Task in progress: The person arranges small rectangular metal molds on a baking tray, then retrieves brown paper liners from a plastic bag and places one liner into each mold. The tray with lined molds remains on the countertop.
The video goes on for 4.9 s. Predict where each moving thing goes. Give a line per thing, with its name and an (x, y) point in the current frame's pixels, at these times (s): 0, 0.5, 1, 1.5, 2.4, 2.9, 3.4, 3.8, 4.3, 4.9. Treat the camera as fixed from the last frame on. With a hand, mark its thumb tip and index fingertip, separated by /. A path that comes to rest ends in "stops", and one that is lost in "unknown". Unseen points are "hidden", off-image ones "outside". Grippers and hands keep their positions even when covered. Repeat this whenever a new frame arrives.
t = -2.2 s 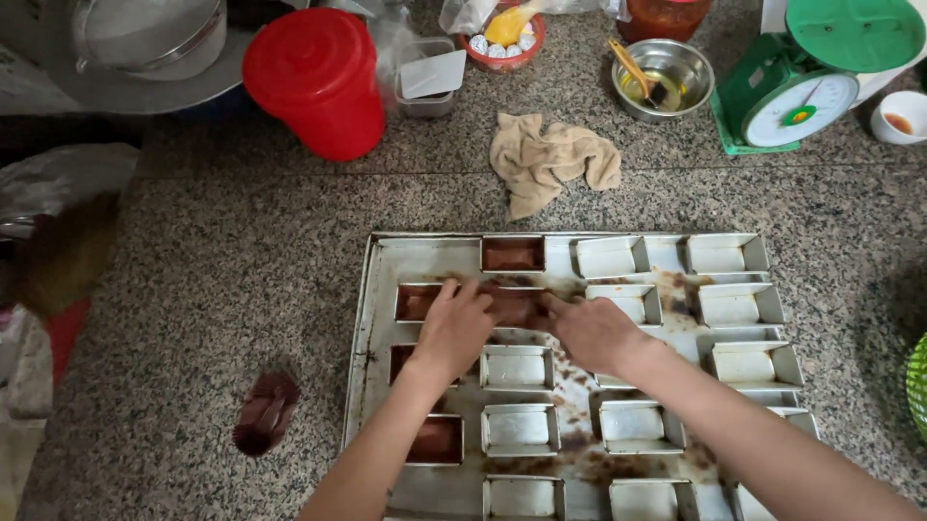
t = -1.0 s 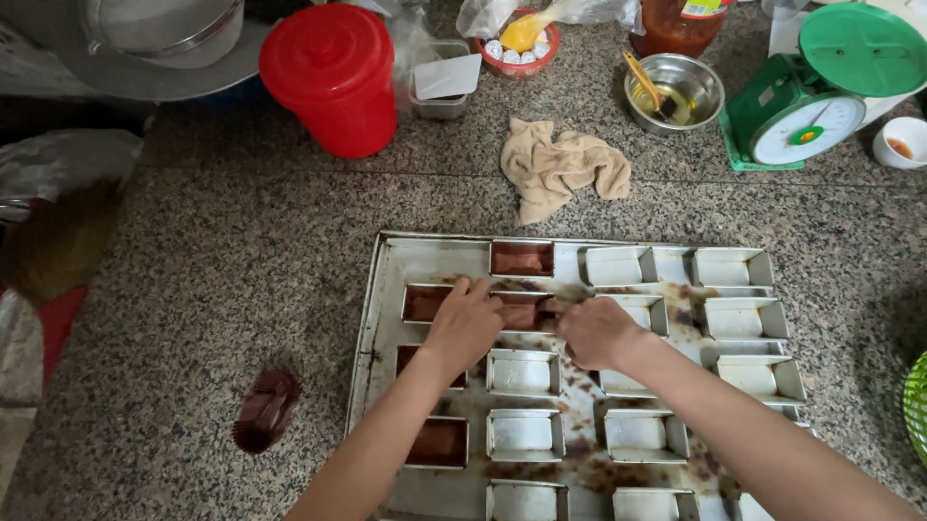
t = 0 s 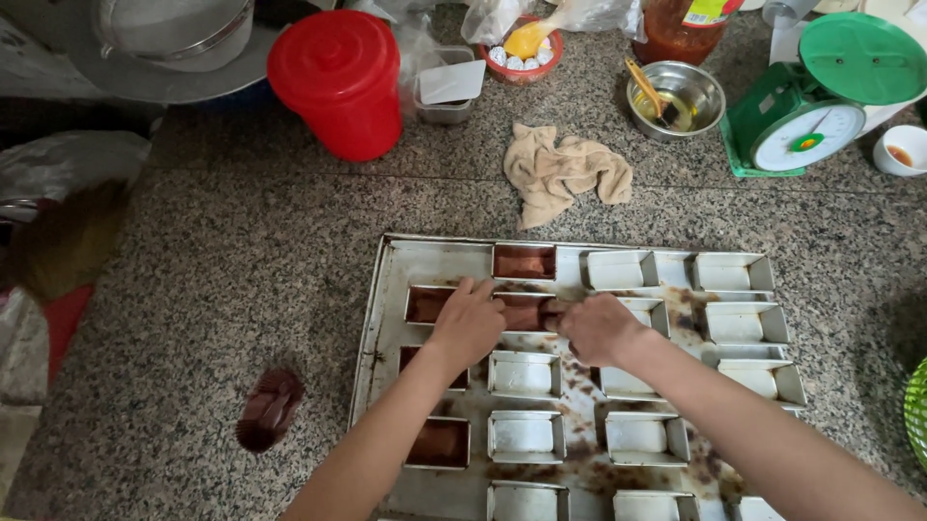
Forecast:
stack of brown paper liners: (268, 411) (268, 411) (268, 411) (268, 411) (268, 411) (268, 411) (268, 411) (267, 406) (296, 438) (286, 426)
left hand: (493, 321)/(485, 331) (497, 326)/(495, 330) (493, 336)/(493, 333) (496, 338)/(498, 330) (474, 320)/(490, 313) (487, 333)/(492, 326) (252, 400)/(256, 395) (297, 409)/(299, 415) (283, 432)/(305, 416) (274, 406)/(288, 405)
right hand: (571, 344)/(577, 339) (575, 350)/(557, 332) (578, 354)/(565, 333) (579, 357)/(543, 317) (579, 330)/(570, 313) (587, 335)/(577, 322) (627, 338)/(615, 328) (480, 367)/(465, 357) (295, 424)/(297, 378) (272, 415)/(293, 370)

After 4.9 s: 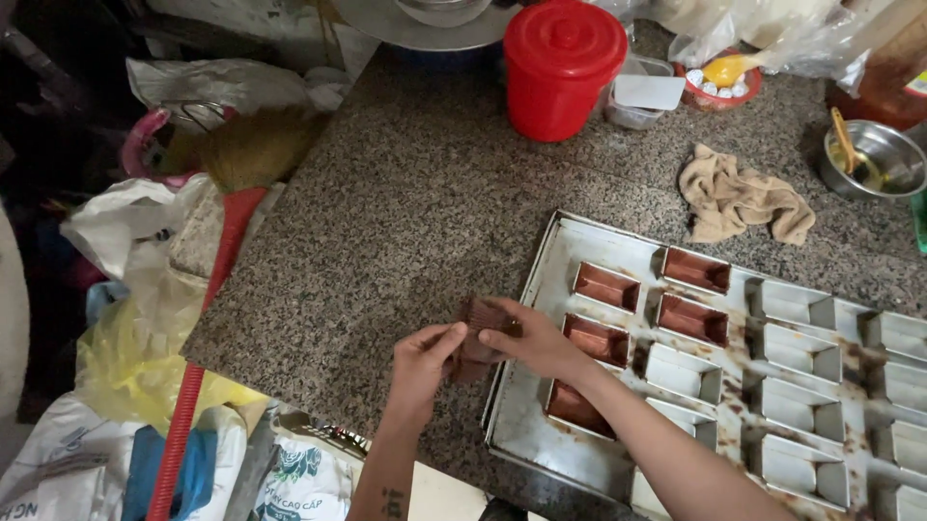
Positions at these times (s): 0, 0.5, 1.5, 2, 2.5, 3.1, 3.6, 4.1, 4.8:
stack of brown paper liners: (475, 344) (464, 362) stops
brown paper liner: hidden hidden (675, 346) (695, 374) (687, 374) (680, 374) stops
left hand: (465, 325)/(469, 329) (451, 342)/(452, 345) (675, 380)/(686, 382) (684, 409)/(708, 396) (650, 382)/(659, 380) (654, 383)/(657, 385) (655, 380)/(653, 383) (647, 380)/(642, 382) (634, 383)/(634, 378)
right hand: (474, 328)/(478, 301) (449, 334)/(457, 320) (778, 351)/(762, 343) (776, 401)/(742, 387) (756, 419)/(735, 421) (726, 423)/(731, 428) (715, 424)/(725, 424) (721, 414)/(711, 392) (732, 421)/(697, 396)

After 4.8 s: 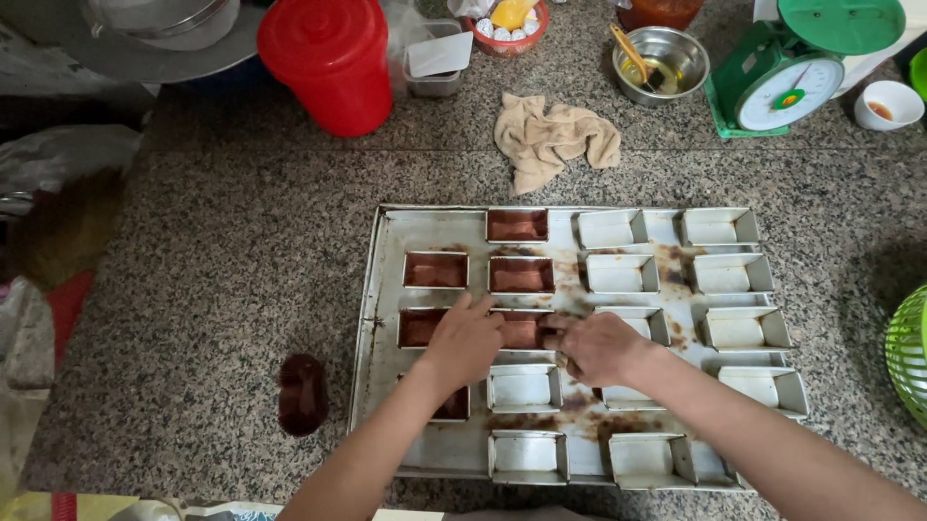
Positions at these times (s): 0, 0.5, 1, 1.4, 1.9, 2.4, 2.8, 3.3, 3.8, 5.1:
stack of brown paper liners: (301, 394) (301, 394) (301, 394) (301, 394) (301, 394) (301, 394) (301, 394) (295, 376) (294, 381) (297, 393)
left hand: (489, 350)/(489, 345) (491, 353)/(489, 346) (489, 360)/(489, 349) (492, 361)/(490, 348) (493, 353)/(491, 346) (485, 332)/(512, 324) (298, 351)/(292, 330) (314, 380)/(320, 383) (309, 383)/(317, 386) (529, 418)/(542, 393)
right hand: (572, 359)/(545, 343) (571, 363)/(546, 344) (571, 361)/(560, 350) (573, 364)/(547, 341) (563, 359)/(538, 315) (571, 323)/(559, 311) (586, 303)/(574, 293) (402, 360)/(387, 346) (301, 385)/(328, 365) (595, 363)/(581, 356)

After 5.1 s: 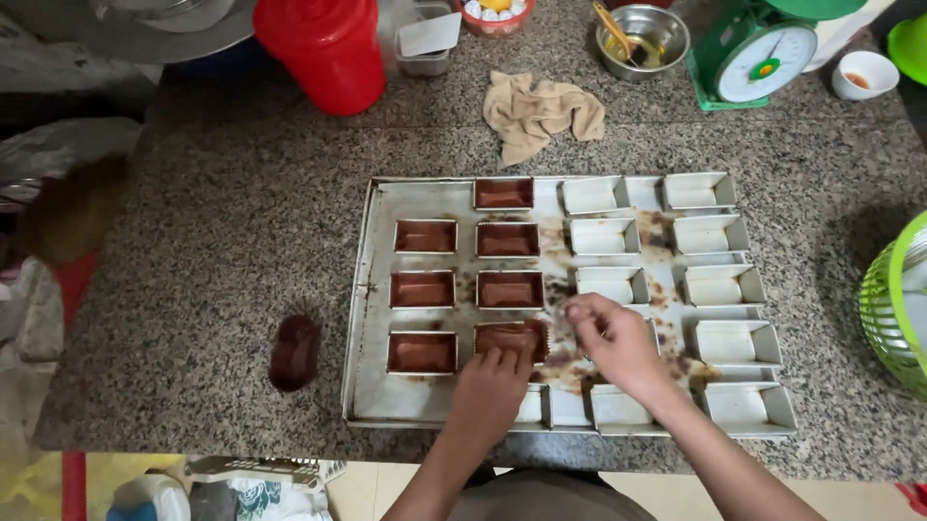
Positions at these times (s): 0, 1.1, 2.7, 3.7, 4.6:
left hand: (514, 373)/(526, 349) (480, 367)/(486, 366) (506, 350)/(513, 353) (489, 350)/(483, 360) (497, 352)/(487, 363)
right hand: (573, 314)/(561, 310) (554, 369)/(541, 361) (559, 368)/(548, 347) (572, 384)/(551, 362) (563, 387)/(538, 354)

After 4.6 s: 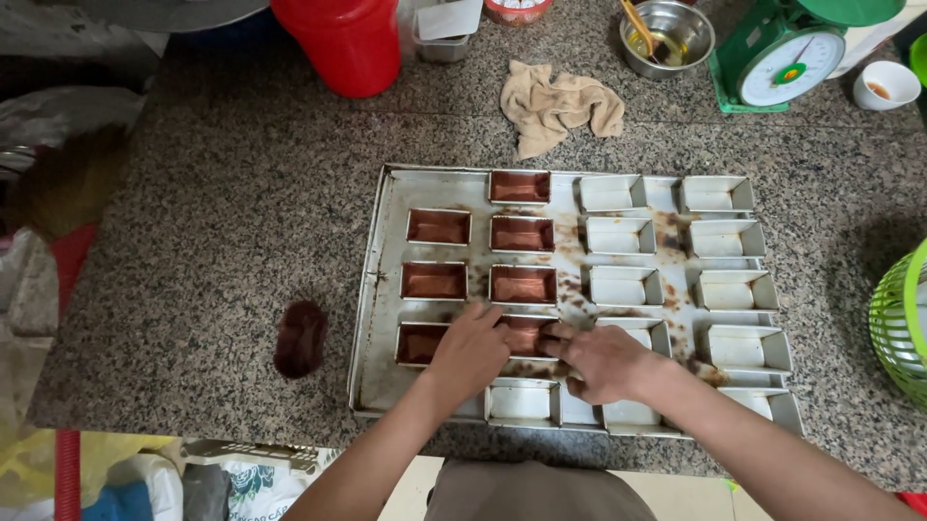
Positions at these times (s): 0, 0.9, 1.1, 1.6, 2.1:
left hand: (504, 346)/(494, 357) (282, 337)/(281, 331) (320, 325)/(322, 342) (311, 338)/(311, 339) (266, 328)/(274, 327)
right hand: (571, 383)/(545, 349) (571, 305)/(550, 287) (484, 318)/(461, 294) (344, 373)/(311, 342) (344, 360)/(314, 325)

